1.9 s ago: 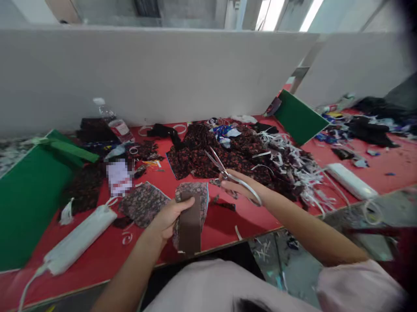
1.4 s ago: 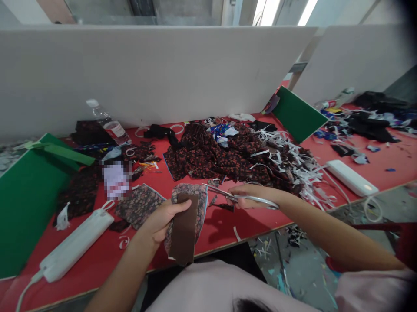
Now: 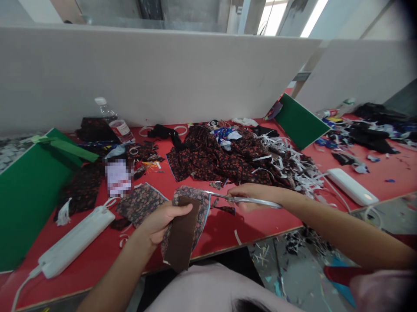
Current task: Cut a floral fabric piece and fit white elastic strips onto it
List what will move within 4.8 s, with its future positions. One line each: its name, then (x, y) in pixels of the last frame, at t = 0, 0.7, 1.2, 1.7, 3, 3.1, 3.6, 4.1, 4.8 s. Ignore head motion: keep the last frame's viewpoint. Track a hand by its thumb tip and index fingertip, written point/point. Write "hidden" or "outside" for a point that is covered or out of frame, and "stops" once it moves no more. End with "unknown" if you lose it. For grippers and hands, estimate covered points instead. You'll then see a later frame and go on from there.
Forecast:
silver metal scissors: (240, 199) (238, 200) (238, 200) (237, 200) (234, 200) (233, 200) (232, 199) stops
left hand: (194, 209)/(195, 211) (195, 210)/(197, 210) (195, 210)/(197, 210) (196, 210)/(198, 210) (200, 211)/(201, 211) (200, 212)/(201, 211) (201, 212)/(203, 211) (201, 213)/(203, 213) (203, 214)/(205, 215)
right hand: (234, 209)/(233, 208) (235, 209)/(235, 209) (234, 210)/(234, 209) (233, 212)/(233, 208) (228, 209)/(231, 209) (227, 208)/(230, 210) (227, 208)/(229, 208) (225, 209)/(228, 208) (225, 203)/(229, 211)

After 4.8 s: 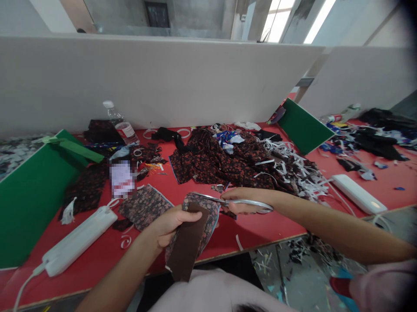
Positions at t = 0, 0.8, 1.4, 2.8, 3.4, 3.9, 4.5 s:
silver metal scissors: (231, 202) (231, 201) (228, 201) (225, 201) (224, 199) (223, 200) (223, 192)
right hand: (227, 207)/(230, 215) (226, 209)/(230, 213) (226, 210)/(229, 212) (222, 211)/(226, 211) (221, 207)/(226, 211) (219, 207)/(226, 212) (217, 199)/(220, 198)

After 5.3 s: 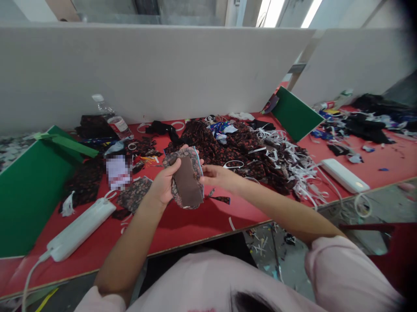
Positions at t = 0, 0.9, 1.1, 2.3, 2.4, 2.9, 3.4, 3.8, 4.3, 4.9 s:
floral fabric piece with brown card: (186, 179) (192, 181) (197, 182) (199, 192) stops
thin white tape roll: (251, 181) (251, 181) (251, 181) (251, 181) (251, 181) (251, 181) (251, 181) (251, 181) (251, 181) (265, 175)
left hand: (183, 159)/(188, 148) (181, 182)/(177, 169) (186, 184)/(186, 177) (193, 197)/(193, 187) (191, 199)/(191, 188) (197, 207)/(201, 193) (197, 209)/(199, 196) (194, 204)/(197, 195) stops
right hand: (198, 180)/(194, 175) (212, 175)/(207, 161) (212, 176)/(208, 173) (213, 198)/(208, 192) (211, 202)/(206, 196) (212, 198)/(206, 197) (214, 192)/(209, 182) (219, 179)/(215, 175) (286, 150)/(278, 150) (258, 187)/(258, 188)

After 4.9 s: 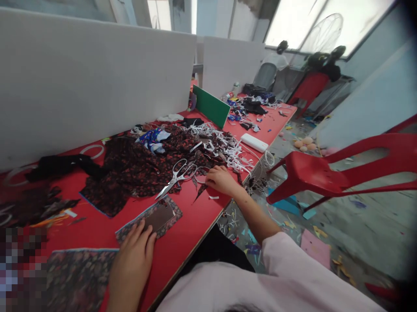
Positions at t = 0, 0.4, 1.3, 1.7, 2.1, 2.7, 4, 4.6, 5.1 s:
silver metal scissors: (176, 178) (176, 178) (184, 187) (177, 174) (167, 175) stops
thin white tape roll: (203, 174) (196, 186) (186, 177) (175, 166) (162, 167) (135, 164) (173, 192) hidden hidden
left hand: (154, 236)/(151, 227) (146, 235)/(148, 226) (157, 233)/(158, 226) (158, 233)/(158, 226) (158, 233)/(158, 225) (157, 234)/(158, 225) (111, 241)/(117, 241) (122, 252)/(128, 252) (126, 251)/(131, 251)
right hand: (207, 182)/(208, 182) (202, 188)/(204, 188) (183, 174)/(185, 178) (172, 158)/(177, 162) (152, 156)/(151, 161) (131, 154)/(132, 159) (161, 203)/(160, 200) (172, 205)/(174, 204) (174, 209)/(171, 208)

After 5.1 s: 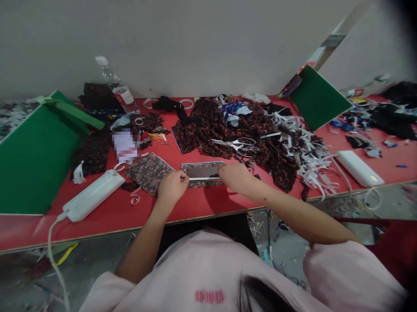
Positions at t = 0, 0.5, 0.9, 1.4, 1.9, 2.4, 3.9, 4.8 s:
thin white tape roll: hidden hidden hidden hidden hidden hidden (252, 170) (262, 175)
left hand: (186, 178)/(187, 180) (186, 178)/(186, 181) (186, 178)/(186, 181) (186, 178)/(186, 182) (186, 179)/(186, 183) (194, 181)/(201, 178) (228, 178)/(218, 177) (207, 181)/(209, 175)
right hand: (228, 174)/(225, 172) (227, 172)/(223, 173) (227, 173)/(222, 173) (227, 173)/(222, 174) (227, 173)/(222, 174) (226, 173)/(222, 175) (237, 177)/(238, 174) (257, 179)/(256, 177)

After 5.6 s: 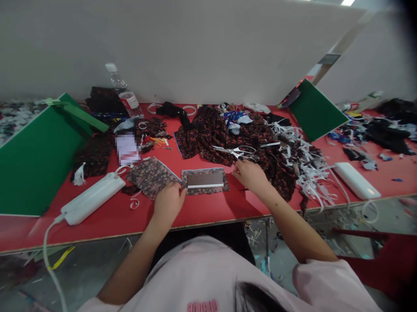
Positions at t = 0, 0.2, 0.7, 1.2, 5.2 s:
floral fabric piece with brown card: (205, 180) (201, 181) (205, 182) (206, 182) (203, 159)
left hand: (184, 189)/(181, 193) (183, 188)/(182, 193) (183, 182)/(183, 182) (186, 174)/(187, 175) unknown
right hand: (233, 171)/(237, 171) (206, 187)/(205, 177) (201, 180)/(198, 174) (201, 176)/(200, 172) (210, 175)/(205, 177)

